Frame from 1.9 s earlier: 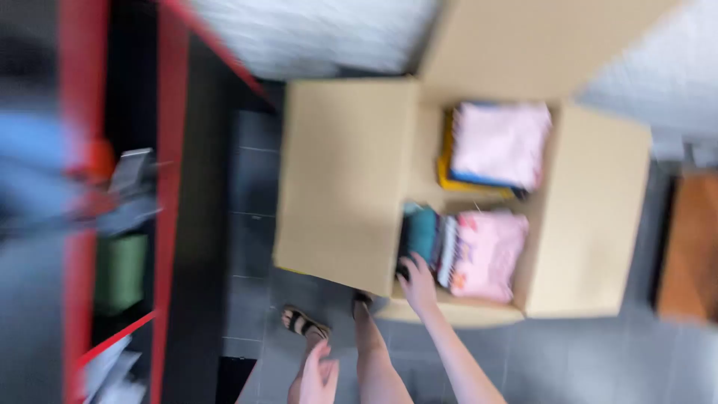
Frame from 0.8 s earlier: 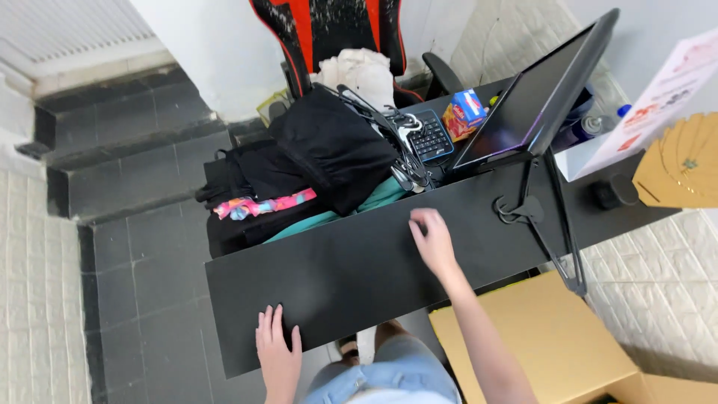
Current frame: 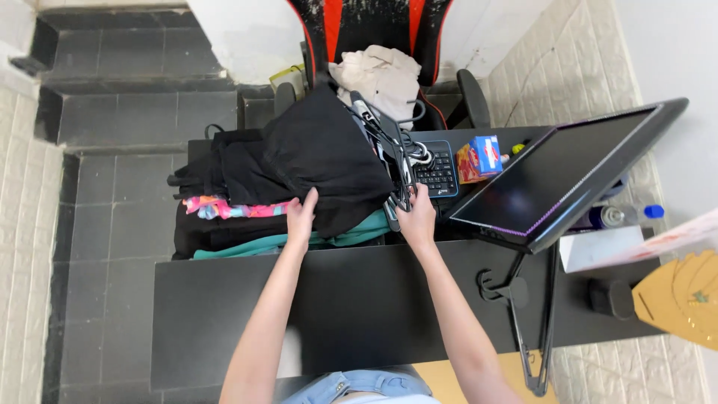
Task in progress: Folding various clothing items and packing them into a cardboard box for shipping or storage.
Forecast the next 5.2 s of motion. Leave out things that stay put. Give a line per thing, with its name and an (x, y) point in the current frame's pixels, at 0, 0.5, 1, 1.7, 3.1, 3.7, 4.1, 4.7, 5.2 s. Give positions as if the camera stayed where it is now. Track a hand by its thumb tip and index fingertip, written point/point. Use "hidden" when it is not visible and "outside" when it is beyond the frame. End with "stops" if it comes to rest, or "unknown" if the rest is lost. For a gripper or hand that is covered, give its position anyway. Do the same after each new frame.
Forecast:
black elastic-waist shorts: (323, 159) (256, 203) (175, 305) outside (312, 335) (305, 342) (295, 355) (232, 394) outside
black plastic hanger: (384, 137) (310, 153) (161, 252) (276, 220) (533, 294) stops
left hand: (319, 189)/(297, 198) (260, 237)/(260, 226) (154, 362)/(184, 327) outside (350, 376)/(331, 345) (367, 381)/(355, 343) (339, 385)/(329, 352) outside/(167, 382) outside
right hand: (399, 206)/(410, 187) (373, 249)/(379, 232) (276, 304)/(266, 308) (323, 291)/(319, 288) (523, 369)/(532, 361) (445, 347)/(460, 331) (373, 363)/(361, 348) (334, 394)/outside outside

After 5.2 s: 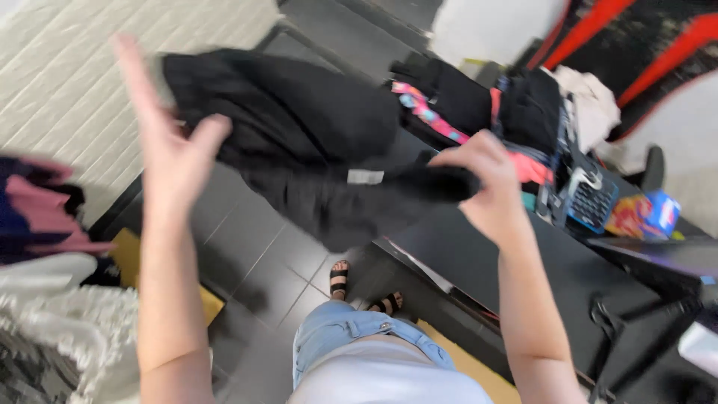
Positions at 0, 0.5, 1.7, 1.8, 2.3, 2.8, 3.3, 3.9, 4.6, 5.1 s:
black elastic-waist shorts: (314, 146) (141, 176) (53, 155) (68, 156) (165, 240) (274, 154) (402, 200) (464, 217) (459, 225) (466, 222)
left hand: (219, 120)/(125, 44) outside (110, 192)/(67, 192) (135, 194)/(53, 202) (124, 214)/(66, 163) (158, 193)/(150, 181) (294, 141)/(300, 135) (428, 156)/(434, 133) (357, 220)/(379, 220) (394, 207)/(387, 189)
right hand: (433, 174)/(432, 167) (214, 85)/(210, 75) (130, 234)/(72, 168) (133, 256)/(73, 201) (169, 195)/(169, 170) (329, 109)/(329, 71) (519, 235)/(523, 216) (551, 266)/(582, 261) (424, 268)/(422, 252) (430, 248)/(439, 240)

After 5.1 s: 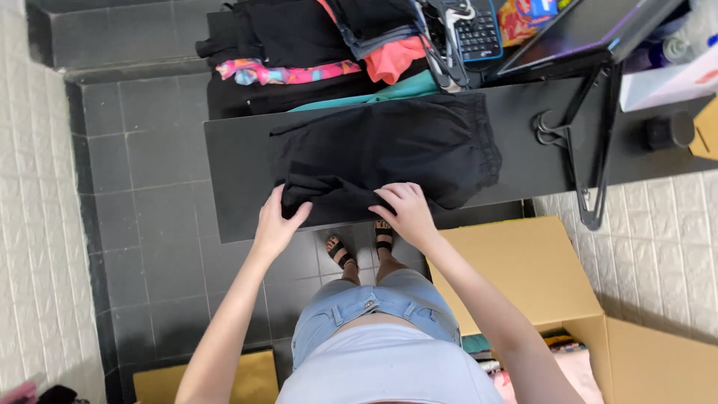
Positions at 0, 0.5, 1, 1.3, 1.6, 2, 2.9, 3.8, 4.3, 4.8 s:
black elastic-waist shorts: (384, 157) (384, 153) (380, 154) (376, 155) (392, 148) (418, 149) (411, 152) (377, 149) (385, 149) (373, 153)
left hand: (313, 202)/(294, 186) (294, 186)/(286, 178) (288, 215)/(271, 186) (300, 201)/(273, 202) (338, 192)/(321, 186) (406, 144)/(402, 135) (412, 201)/(401, 139) (328, 134)/(326, 117) (374, 122)/(378, 94) (379, 165)/(337, 154)
right hand: (373, 204)/(375, 191) (369, 170)/(371, 169) (337, 235)/(333, 190) (329, 207)/(321, 181) (334, 234)/(329, 180) (401, 177)/(396, 173) (488, 173)/(513, 176) (381, 205)/(369, 163) (357, 222)/(363, 167) (392, 195)/(408, 171)

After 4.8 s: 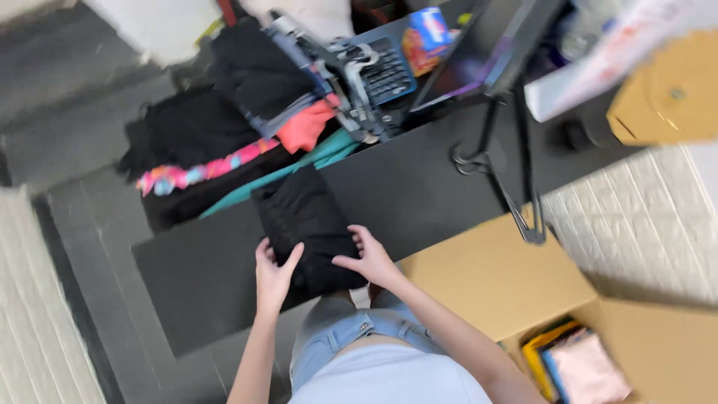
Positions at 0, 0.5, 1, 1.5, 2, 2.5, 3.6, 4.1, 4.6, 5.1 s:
black elastic-waist shorts: (305, 228) (399, 271) outside (502, 402) (482, 348) (470, 340) (480, 351) stops
left hand: (307, 245)/(269, 239) (393, 300)/(385, 235) outside/(496, 384) outside/(493, 372) (459, 365)/(492, 355) (459, 332)/(486, 341) (462, 345)/(486, 335) (440, 345)/(460, 332) (373, 340)/(382, 326) (258, 290)/(264, 276)
right hand: (335, 262)/(349, 229) (386, 321)/(419, 293) outside outside (472, 356)/(484, 359) (444, 360)/(467, 342) (449, 391)/outside (457, 393)/outside (444, 333)/(450, 329) (386, 255)/(383, 250)

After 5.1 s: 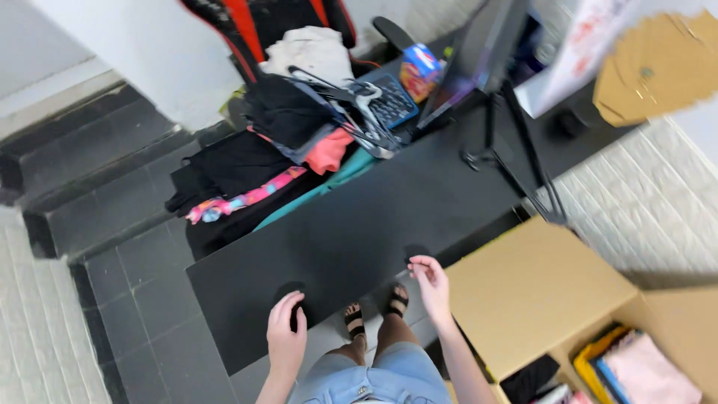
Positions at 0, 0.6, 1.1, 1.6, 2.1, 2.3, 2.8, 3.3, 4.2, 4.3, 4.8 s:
small black garment: (286, 110) (286, 110) (286, 110) (281, 105) (162, 195) (176, 217) (259, 260) (297, 271) (349, 241) stops
black plastic hanger: (342, 110) (331, 94) (331, 91) (318, 74) (194, 155) (219, 170) (275, 185) (505, 171) (504, 151) stops
left hand: (298, 311)/(302, 297) (284, 297)/(265, 284) (282, 292)/(266, 279) (279, 280)/(265, 273) (247, 196)/(189, 200) (235, 239)/(213, 225) (183, 278)/(176, 260) (268, 255)/(269, 245) (305, 216)/(302, 212) (298, 227)/(296, 219) (299, 238)/(307, 217)
right hand: (416, 265)/(412, 261) (359, 141)/(372, 122) (360, 136)/(372, 126) (355, 98)/(362, 112) (307, 177)/(315, 192) (319, 196)/(321, 212) (339, 230)/(337, 242) (486, 273)/(479, 263) (514, 198)/(522, 185) (500, 196)/(515, 182) (387, 259)/(361, 234)

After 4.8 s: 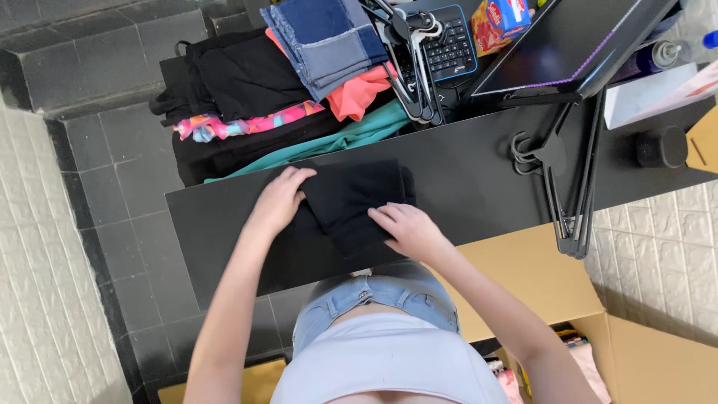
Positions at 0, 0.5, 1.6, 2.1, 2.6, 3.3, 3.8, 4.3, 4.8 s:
small black garment: (359, 208) (378, 193) (372, 216) (375, 217) (342, 218) (331, 223) (341, 238) (378, 299) (433, 387)
left hand: (302, 194)/(316, 174) (341, 214)/(338, 183) (298, 204)/(310, 195) (337, 221)/(335, 192) (305, 219)/(302, 191) (316, 201)/(287, 196) (335, 211)/(314, 200) (390, 279)/(384, 279) outside
right hand: (390, 241)/(371, 211) (445, 206)/(443, 189) (344, 216)/(328, 206) (414, 211)/(430, 203) (326, 244)/(322, 219) (337, 220)/(336, 190) (346, 237)/(357, 218) (406, 348)/(428, 327) outside

